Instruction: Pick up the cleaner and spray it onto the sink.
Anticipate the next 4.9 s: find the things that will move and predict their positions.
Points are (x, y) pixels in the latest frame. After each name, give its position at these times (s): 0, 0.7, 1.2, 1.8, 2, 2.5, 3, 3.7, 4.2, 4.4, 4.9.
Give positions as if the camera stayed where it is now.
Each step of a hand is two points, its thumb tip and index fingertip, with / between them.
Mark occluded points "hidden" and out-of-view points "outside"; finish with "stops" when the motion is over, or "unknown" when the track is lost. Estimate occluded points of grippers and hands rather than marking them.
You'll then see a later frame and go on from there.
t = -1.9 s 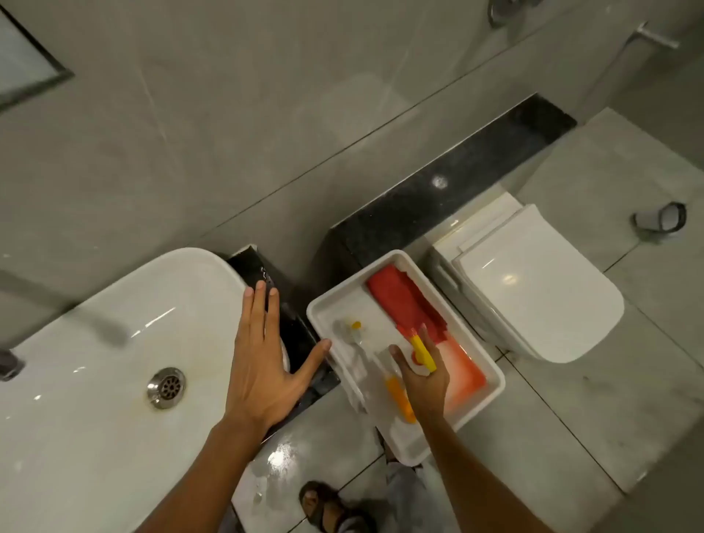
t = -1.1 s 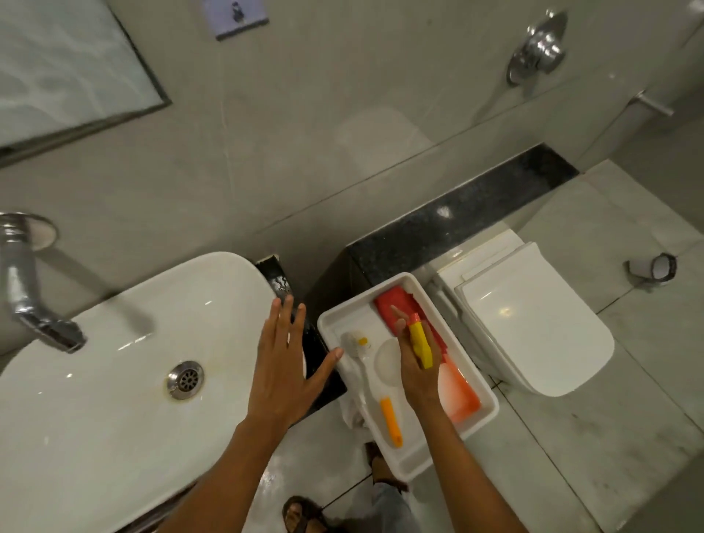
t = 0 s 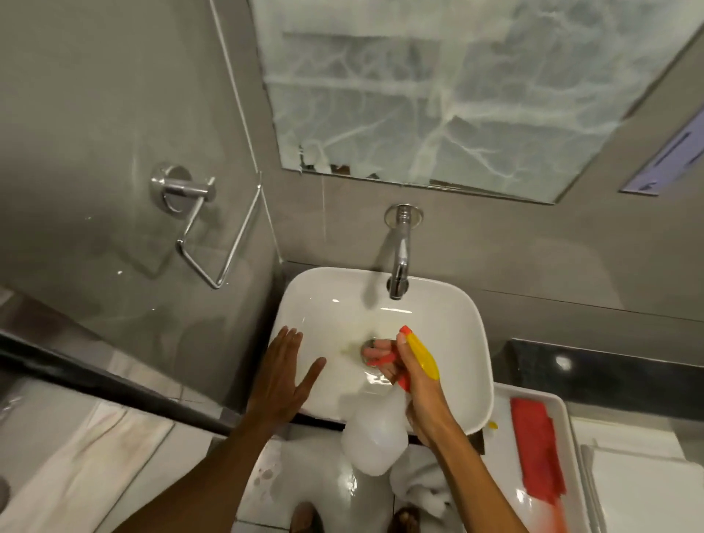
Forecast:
translucent spray bottle with yellow and red trigger: (384, 415) (381, 432) (378, 441) (361, 434) (378, 436) (389, 480) (385, 498) (417, 521) (372, 526) (358, 511) (387, 440)
right hand: (403, 335)/(374, 350) (393, 354)/(385, 363) (377, 350)/(364, 380) (361, 348)/(350, 365) (378, 350)/(368, 364) (382, 379)/(369, 412) (397, 394)/(380, 415) (441, 419)/(419, 444) (379, 416)/(367, 429) (359, 395)/(347, 426) (401, 353)/(393, 363)

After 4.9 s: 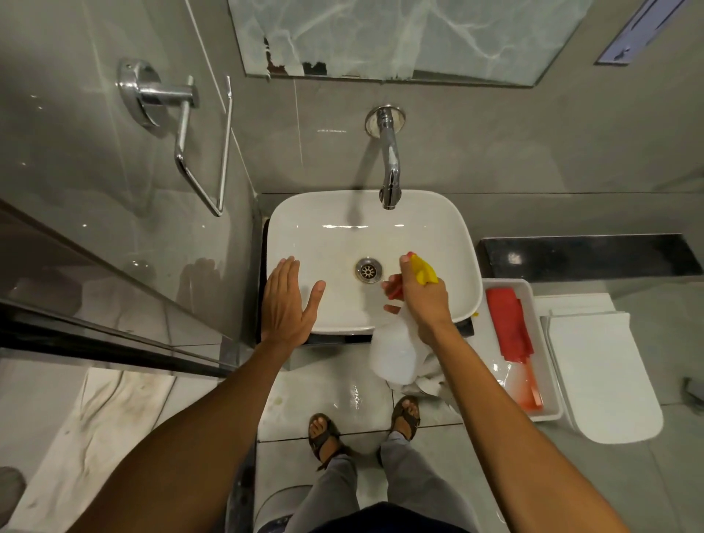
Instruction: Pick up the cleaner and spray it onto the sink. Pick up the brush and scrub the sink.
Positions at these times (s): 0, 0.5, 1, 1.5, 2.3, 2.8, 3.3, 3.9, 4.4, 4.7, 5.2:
translucent spray bottle with yellow and red trigger: (401, 335) (437, 375) (382, 398) (380, 342) (500, 366) (529, 347) (525, 342) (519, 360) stops
scrub brush with orange handle: (472, 353) (472, 353) (472, 353) (472, 353) (472, 353) (472, 353) (472, 353) (472, 353) (491, 342) (488, 344) (551, 317)
left hand: (320, 282)/(297, 264) (323, 283)/(298, 266) (320, 283)/(294, 260) (320, 284)/(294, 258) (379, 285)/(359, 256) (483, 274)/(456, 244) (509, 294)/(488, 252) (509, 297)/(489, 254) (506, 297)/(486, 256) (506, 296)/(488, 255) (468, 285)/(442, 243)
right hand: (403, 258)/(394, 270) (435, 295)/(422, 311) (358, 311)/(348, 326) (381, 260)/(369, 278) (526, 303)/(503, 325) (550, 301)/(539, 304) (534, 312)/(542, 314) (523, 347)/(536, 348) (476, 354)/(485, 355) (477, 356)/(479, 359) (529, 333)/(518, 339)

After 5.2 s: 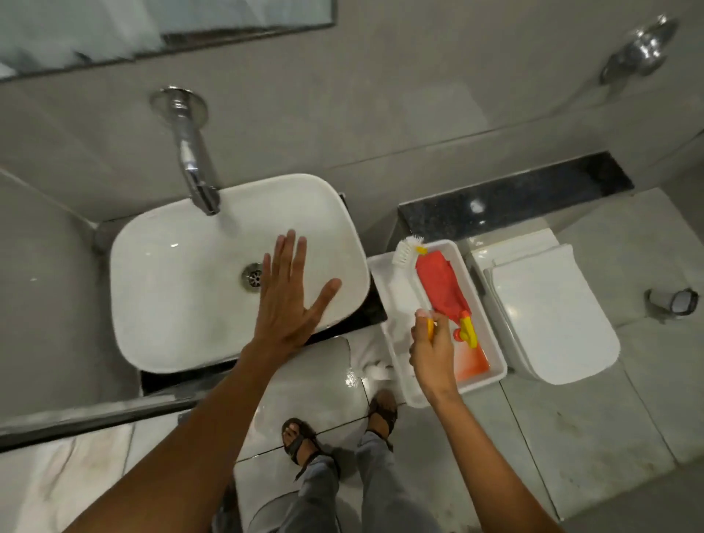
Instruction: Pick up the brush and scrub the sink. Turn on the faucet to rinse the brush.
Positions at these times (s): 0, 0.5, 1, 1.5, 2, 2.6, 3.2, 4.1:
scrub brush with orange handle: (421, 298) (229, 347) (197, 308) (282, 283) (240, 259) (191, 289) (233, 349) (228, 303)
left hand: (332, 280)/(300, 236) (155, 300)/(131, 285) (161, 308)/(139, 291) (162, 309)/(142, 293) (162, 309)/(143, 293) (163, 309)/(140, 292) (162, 310)/(140, 293) (219, 183)/(192, 207)
right hand: (422, 312)/(413, 321) (235, 340)/(252, 358) (216, 310)/(227, 316) (292, 287)/(301, 298) (244, 262)/(266, 267) (203, 297)/(213, 298) (251, 363)/(254, 364) (224, 301)/(231, 325)

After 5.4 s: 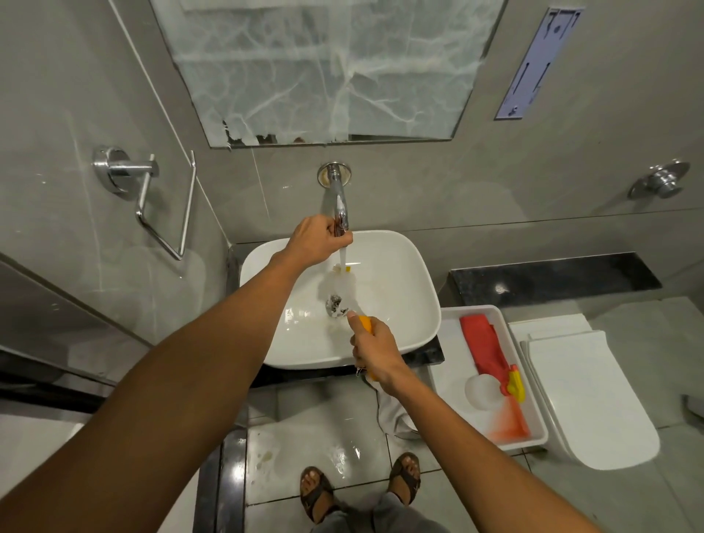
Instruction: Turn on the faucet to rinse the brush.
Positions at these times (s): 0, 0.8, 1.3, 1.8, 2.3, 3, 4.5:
scrub brush with orange handle: (356, 310) (368, 309) (369, 303) (368, 316) (364, 313) (370, 309) (450, 368)
left hand: (347, 239)/(333, 244) (348, 237)/(334, 245) (350, 238)/(331, 243) (351, 237)/(330, 245) (350, 239)/(340, 242) (358, 232)/(331, 236) (462, 309)/(441, 275)
right hand: (351, 313)/(355, 333) (373, 315)/(375, 331) (368, 306)/(368, 328) (374, 324)/(382, 340) (364, 321)/(366, 347) (369, 317)/(368, 342) (452, 375)/(454, 379)

